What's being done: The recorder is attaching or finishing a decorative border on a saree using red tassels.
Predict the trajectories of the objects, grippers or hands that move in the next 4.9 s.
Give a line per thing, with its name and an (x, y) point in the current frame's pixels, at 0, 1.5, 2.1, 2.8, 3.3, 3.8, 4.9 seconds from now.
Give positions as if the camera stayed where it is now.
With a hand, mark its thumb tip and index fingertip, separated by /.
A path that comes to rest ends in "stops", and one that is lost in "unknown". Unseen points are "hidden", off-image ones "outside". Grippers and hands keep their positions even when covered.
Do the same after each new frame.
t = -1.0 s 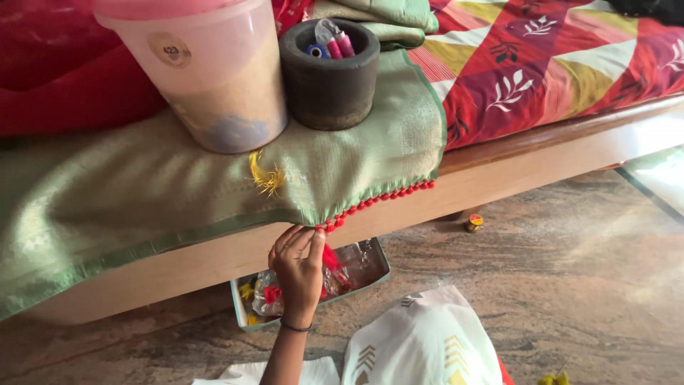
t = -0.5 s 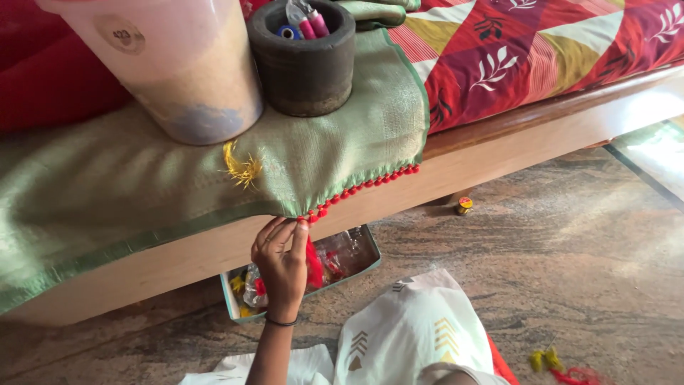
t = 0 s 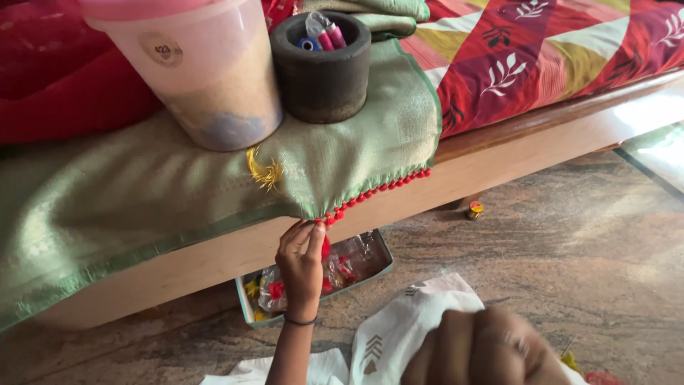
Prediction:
red thread tassel: (325, 244) (324, 251) (331, 251) (331, 252) (327, 252) (328, 261) (327, 259)

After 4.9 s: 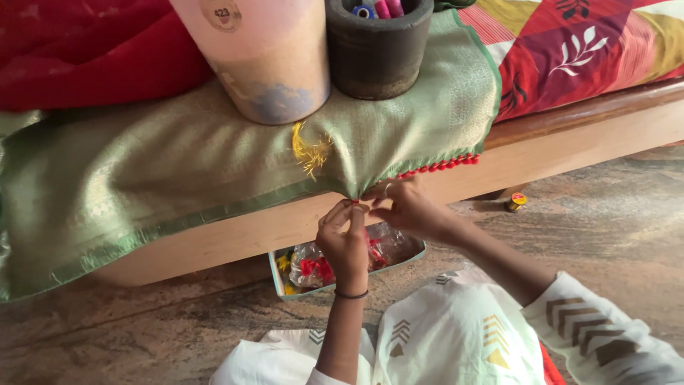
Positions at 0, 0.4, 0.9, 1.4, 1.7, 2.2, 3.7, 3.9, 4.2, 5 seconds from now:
red thread tassel: (367, 235) (369, 237) (353, 227) (372, 240) (358, 223) (367, 229) (371, 232) (374, 230) (376, 226) (381, 222)
left hand: (357, 208)/(363, 206) (357, 209)/(361, 206) (359, 207)/(357, 203) (361, 209)/(369, 209) (366, 206)/(366, 205) (361, 208)/(361, 204) (365, 202)/(364, 206) (370, 205)/(366, 203) (367, 207)/(367, 189) (370, 201)/(366, 197)
right hand: (371, 205)/(364, 199) (387, 205)/(380, 198) (341, 194)/(341, 190) (377, 208)/(373, 201) (376, 191)/(362, 187) (370, 194)/(365, 190) (378, 195)/(370, 197) (374, 192)/(369, 195) (376, 195)/(372, 195) (378, 201)/(373, 189)

